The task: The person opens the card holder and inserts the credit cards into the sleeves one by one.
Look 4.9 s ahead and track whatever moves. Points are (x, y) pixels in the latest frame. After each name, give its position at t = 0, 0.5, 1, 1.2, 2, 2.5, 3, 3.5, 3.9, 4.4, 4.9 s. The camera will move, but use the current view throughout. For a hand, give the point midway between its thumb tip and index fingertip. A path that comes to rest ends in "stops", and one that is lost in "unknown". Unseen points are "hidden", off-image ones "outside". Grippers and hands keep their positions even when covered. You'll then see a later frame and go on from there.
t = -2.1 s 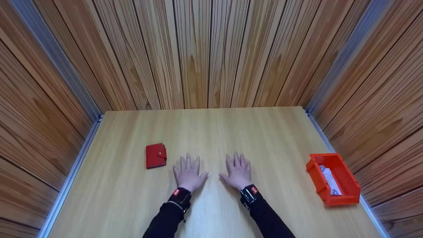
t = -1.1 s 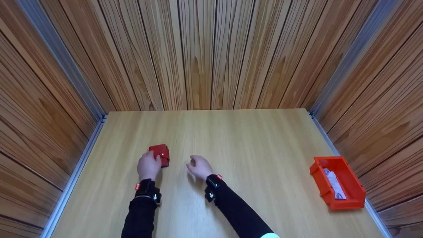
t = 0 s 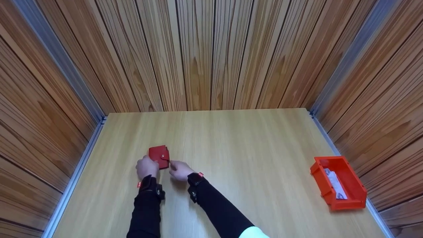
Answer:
red card holder: (159, 157) (160, 157) (167, 158) (174, 158) (198, 161) (215, 165) (223, 168) stops
left hand: (156, 161) (156, 162) (162, 161) (168, 161) (193, 163) (211, 166) (219, 170) stops
right hand: (174, 167) (173, 168) (181, 163) (187, 160) (210, 160) (228, 164) (235, 168) (236, 168) (237, 169) (237, 169) (233, 170)

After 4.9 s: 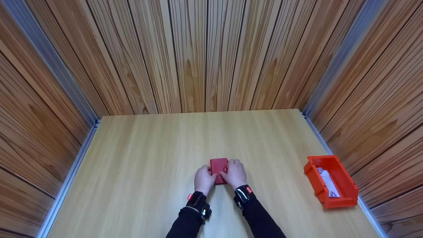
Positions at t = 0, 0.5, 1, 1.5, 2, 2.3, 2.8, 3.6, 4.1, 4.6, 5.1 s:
left hand: (217, 172) (217, 172) (217, 173) (217, 173) (216, 173) (216, 173) (216, 172) (223, 166) (232, 168) (232, 168) (227, 167)
right hand: (228, 171) (229, 169) (231, 168) (236, 168) (241, 168) stops

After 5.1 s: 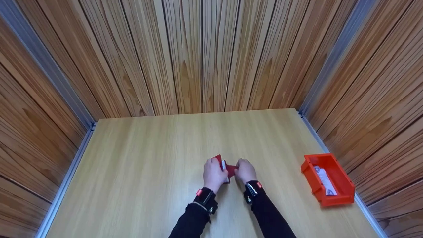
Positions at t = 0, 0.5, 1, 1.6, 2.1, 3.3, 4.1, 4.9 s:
red card holder: (221, 169) (220, 170) (216, 171) (212, 172) (211, 173) stops
left hand: (225, 167) (219, 167) (207, 168) (198, 173) (195, 176) stops
right hand: (240, 170) (240, 170) (240, 170) (240, 170) (240, 170) (240, 170) (235, 167) (219, 169)

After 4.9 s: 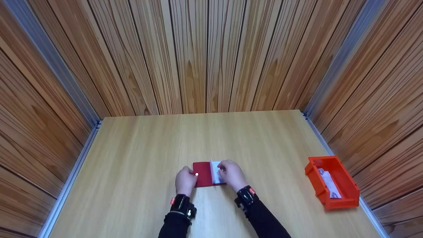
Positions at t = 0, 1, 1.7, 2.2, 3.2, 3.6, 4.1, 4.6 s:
right hand: (222, 169) (209, 178) (209, 181) (209, 181) (209, 181) (209, 180) (209, 181) (212, 173)

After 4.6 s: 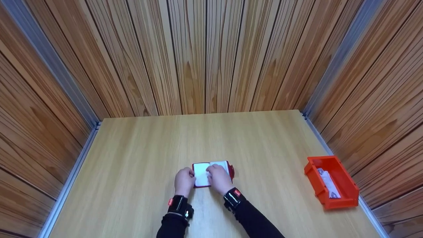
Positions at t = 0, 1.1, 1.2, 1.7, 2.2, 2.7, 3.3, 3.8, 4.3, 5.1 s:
right hand: (211, 174) (226, 165) (227, 165) (227, 166) (225, 169) (221, 171) (220, 172) (218, 173) (214, 173) (209, 171)

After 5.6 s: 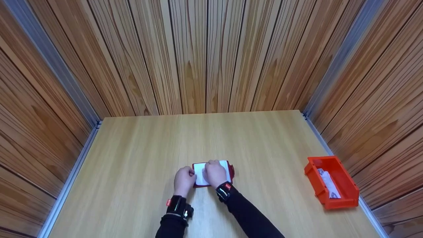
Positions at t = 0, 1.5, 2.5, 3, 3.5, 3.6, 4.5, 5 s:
right hand: (209, 170) (210, 172) (212, 169) (219, 167) (228, 165) (229, 165) (252, 163) (275, 159)

